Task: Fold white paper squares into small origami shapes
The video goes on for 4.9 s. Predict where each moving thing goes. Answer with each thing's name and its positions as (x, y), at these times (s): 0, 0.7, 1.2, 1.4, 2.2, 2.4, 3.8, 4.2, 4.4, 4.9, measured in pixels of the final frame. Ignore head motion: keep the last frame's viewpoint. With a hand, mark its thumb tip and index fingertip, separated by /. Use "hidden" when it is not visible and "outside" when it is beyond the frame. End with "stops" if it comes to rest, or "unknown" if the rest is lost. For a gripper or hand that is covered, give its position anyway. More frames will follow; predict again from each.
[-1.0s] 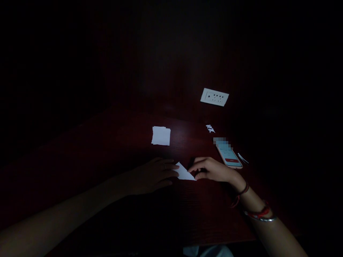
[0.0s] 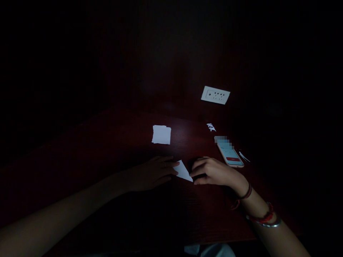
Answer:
folded white paper: (182, 171) (183, 171) (182, 170) (182, 171) (181, 169) (180, 168) (181, 165) stops
right hand: (196, 185)/(190, 181) (195, 184)/(191, 181) (193, 182)/(188, 178) (194, 185)/(188, 180) (193, 178)/(186, 174) (191, 175)/(184, 174) (184, 163)/(184, 162) (184, 165)/(181, 166) (185, 169)/(181, 167) (189, 173)/(180, 173)

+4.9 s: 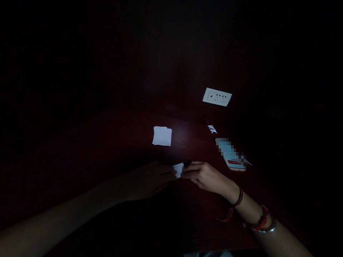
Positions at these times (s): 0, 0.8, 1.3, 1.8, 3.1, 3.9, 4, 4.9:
right hand: (189, 178)/(180, 179) (191, 181)/(187, 182) (193, 177)/(183, 176) (190, 181)/(180, 180) (189, 171)/(186, 169) (187, 174)/(181, 172) (188, 174)/(182, 173) (188, 172)/(186, 173)

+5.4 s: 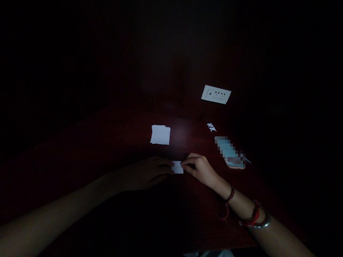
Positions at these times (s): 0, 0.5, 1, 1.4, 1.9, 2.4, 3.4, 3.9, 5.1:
folded white paper: (177, 167) (177, 167) (177, 167) (175, 166) (174, 166) (175, 165) (167, 163) (175, 164) (175, 168)
left hand: (165, 177)/(176, 174) (164, 176)/(176, 172) (163, 176)/(175, 173) (167, 173)/(174, 168) (170, 174)/(173, 167) (171, 165)/(176, 165) (161, 162)/(164, 164) (169, 164)/(175, 162) (171, 164)/(177, 164)
right hand: (185, 166)/(181, 166) (183, 166)/(183, 164) (184, 165)/(181, 166) (182, 173)/(181, 172) (180, 173)/(180, 174) (181, 165)/(178, 166) (194, 161)/(194, 164) (184, 164)/(181, 165) (179, 167)/(177, 169)

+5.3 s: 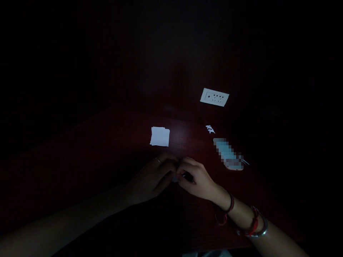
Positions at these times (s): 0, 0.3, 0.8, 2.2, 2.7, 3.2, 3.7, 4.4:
folded white paper: (175, 177) (166, 160) (173, 171) (174, 172) (176, 169) (174, 170) (175, 170) (187, 163)
left hand: (172, 175)/(179, 175) (158, 155)/(160, 159) (168, 164)/(170, 167) (167, 170)/(171, 173) (168, 167)/(173, 167) (169, 170)/(174, 171) (171, 170)/(175, 171) (158, 160)/(161, 162)
right hand: (180, 177)/(178, 179) (192, 169)/(189, 171) (183, 170)/(179, 172) (182, 171)/(178, 174) (182, 167)/(180, 168) (179, 172)/(176, 172) (179, 173)/(176, 173) (196, 161)/(194, 164)

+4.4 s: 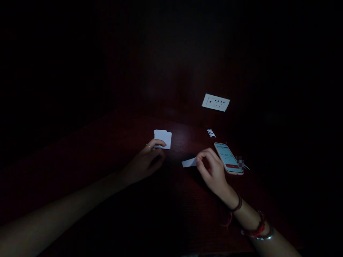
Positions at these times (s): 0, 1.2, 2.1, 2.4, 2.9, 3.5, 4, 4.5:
folded white paper: (190, 163) (177, 169) (176, 171) (179, 167) (175, 174) (174, 176) (174, 173) (175, 169)
left hand: (163, 159)/(166, 162) (171, 168)/(175, 168) (169, 168)/(172, 170) (167, 162)/(173, 157) (167, 177)/(176, 173) (169, 180)/(173, 176) (170, 182)/(173, 173) (167, 167)/(177, 165)
right hand: (199, 161)/(196, 164) (185, 171)/(180, 167) (185, 174)/(182, 175) (189, 170)/(185, 169) (186, 179)/(182, 176) (177, 186)/(173, 172) (181, 172)/(177, 173) (185, 167)/(180, 163)

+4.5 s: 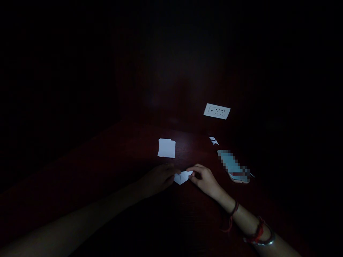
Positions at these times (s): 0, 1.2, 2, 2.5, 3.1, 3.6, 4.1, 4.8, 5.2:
left hand: (174, 176)/(183, 173) (174, 171)/(178, 172) (170, 172)/(171, 176) (165, 176)/(168, 181) (172, 188)/(179, 187) (173, 189)/(184, 186) (176, 181)/(180, 167) (178, 182)/(186, 167) (179, 184)/(187, 165)
right hand: (191, 176)/(186, 172) (190, 176)/(185, 172) (192, 177)/(192, 179) (197, 182)/(193, 185) (194, 180)/(188, 174) (192, 178)/(188, 171) (191, 176)/(186, 170) (194, 176)/(187, 166) (195, 175)/(189, 168)

